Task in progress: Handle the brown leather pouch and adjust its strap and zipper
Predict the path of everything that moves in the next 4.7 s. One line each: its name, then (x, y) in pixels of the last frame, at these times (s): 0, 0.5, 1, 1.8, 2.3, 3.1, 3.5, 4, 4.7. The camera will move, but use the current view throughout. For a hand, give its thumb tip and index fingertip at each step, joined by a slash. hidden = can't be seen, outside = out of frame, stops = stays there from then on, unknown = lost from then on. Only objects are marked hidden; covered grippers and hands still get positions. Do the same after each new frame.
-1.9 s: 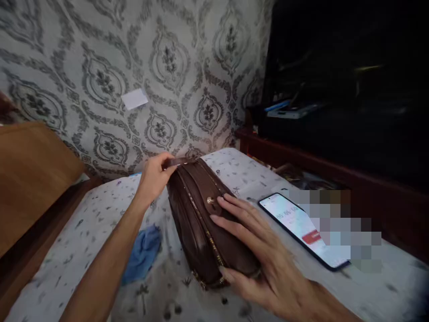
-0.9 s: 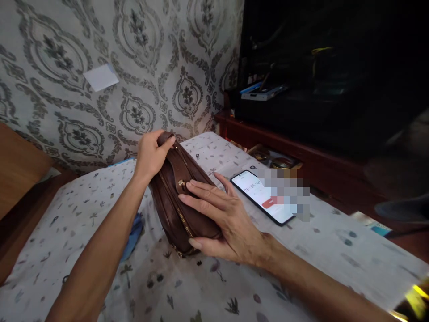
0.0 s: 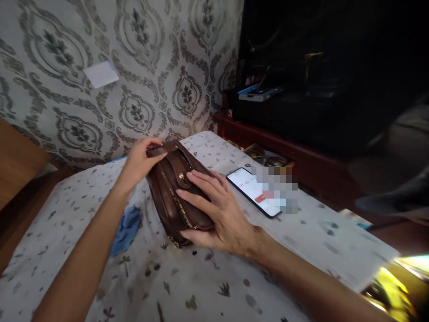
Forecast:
left hand: (165, 152)/(162, 145) (161, 157)/(157, 146) (159, 165)/(157, 146) (152, 146)/(154, 153) (149, 152)/(151, 160) (150, 152)/(149, 161) (151, 154)/(148, 168) (157, 157)/(162, 145) (178, 141)/(172, 150)
right hand: (181, 229)/(177, 194) (195, 211)/(178, 189) (196, 212)/(178, 200) (179, 218)/(176, 208) (192, 218)/(176, 199) (192, 211)/(173, 205) (192, 210)/(174, 203) (197, 216)/(179, 200) (186, 226)/(176, 202)

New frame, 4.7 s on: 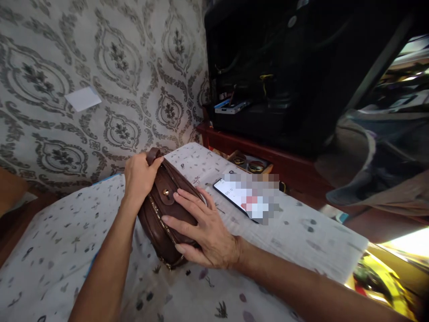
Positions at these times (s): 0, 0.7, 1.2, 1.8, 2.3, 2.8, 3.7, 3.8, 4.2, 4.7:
left hand: (162, 157)/(157, 167) (169, 161)/(160, 170) (168, 161)/(157, 171) (169, 164)/(163, 173) (174, 166)/(172, 172) (150, 174)/(149, 162) (130, 186)/(141, 181) (130, 186)/(142, 182) (135, 191)/(144, 191) (167, 178)/(168, 170)
right hand: (174, 244)/(162, 219) (175, 240)/(165, 211) (170, 252)/(165, 204) (170, 243)/(161, 212) (167, 243)/(171, 199) (171, 246)/(168, 204) (170, 243)/(168, 202) (171, 245)/(168, 202) (172, 244)/(167, 203) (171, 244)/(175, 208)

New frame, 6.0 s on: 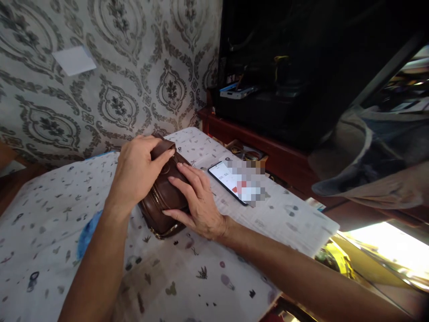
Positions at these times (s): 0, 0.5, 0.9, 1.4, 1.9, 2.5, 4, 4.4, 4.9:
left hand: (168, 148)/(163, 161) (133, 163)/(138, 158) (131, 159)/(134, 163) (134, 162)/(135, 171) (164, 163)/(167, 150) (172, 146)/(168, 158) (135, 161)/(137, 168) (140, 168)/(137, 184) (153, 174)/(162, 153)
right hand: (163, 211)/(166, 179) (162, 217)/(167, 177) (167, 215)/(180, 173) (167, 211)/(177, 173) (170, 213)/(181, 181) (167, 216)/(177, 180) (172, 209)/(173, 180) (172, 206)/(169, 183) (186, 196)/(189, 193)

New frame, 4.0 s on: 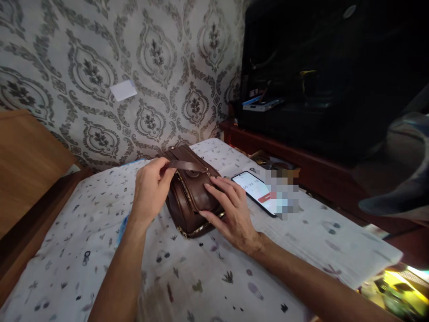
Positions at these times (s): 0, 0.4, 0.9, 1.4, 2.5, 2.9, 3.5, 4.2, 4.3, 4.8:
left hand: (173, 167)/(173, 173) (178, 172)/(176, 184) (186, 178)/(194, 161) (205, 162)/(202, 170) (210, 171)/(212, 168) (180, 178)/(179, 182) (178, 177)/(174, 186) (179, 181)/(178, 186) (178, 177)/(174, 189) (178, 182)/(178, 193)
right hand: (201, 210)/(204, 183) (201, 208)/(200, 186) (214, 199)/(217, 197) (211, 201)/(215, 200) (205, 209)/(206, 197) (203, 210)/(204, 195) (206, 208)/(192, 201) stops

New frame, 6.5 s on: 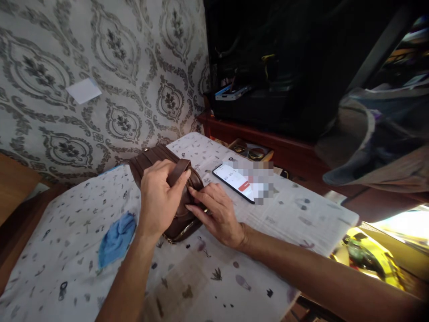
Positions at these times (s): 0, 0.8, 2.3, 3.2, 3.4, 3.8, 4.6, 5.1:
left hand: (186, 168)/(184, 178) (192, 176)/(190, 188) (154, 188)/(154, 199) (162, 195)/(160, 206) (166, 200)/(166, 211) (173, 198)/(178, 189) (186, 176)/(185, 183) (188, 177)/(187, 182)
right hand: (187, 205)/(183, 191) (187, 206)/(188, 194) (182, 210)/(172, 209) (184, 208)/(171, 206) (184, 210)/(171, 206) (190, 216)/(174, 211) (187, 198)/(199, 201) (190, 199)/(194, 203)

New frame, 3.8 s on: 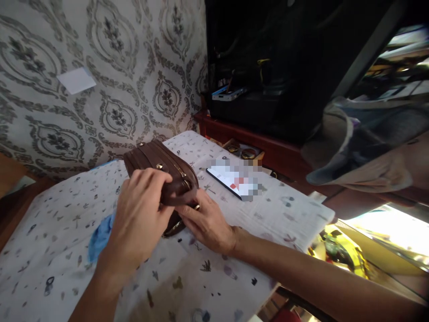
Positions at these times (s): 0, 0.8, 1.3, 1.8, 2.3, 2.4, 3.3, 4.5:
left hand: (167, 191)/(173, 183) (181, 170)/(180, 177) (183, 172)/(182, 177) (183, 173)/(181, 181) (188, 178)/(184, 188) (184, 176)/(184, 180) (155, 189)/(153, 198) (156, 209)/(166, 203)
right hand: (183, 210)/(168, 204) (181, 192)/(193, 196) (185, 193)/(188, 197) (182, 194)/(193, 198) (185, 195)/(193, 198) (183, 195)/(193, 198) (167, 203)/(189, 197) (163, 186)/(161, 190)

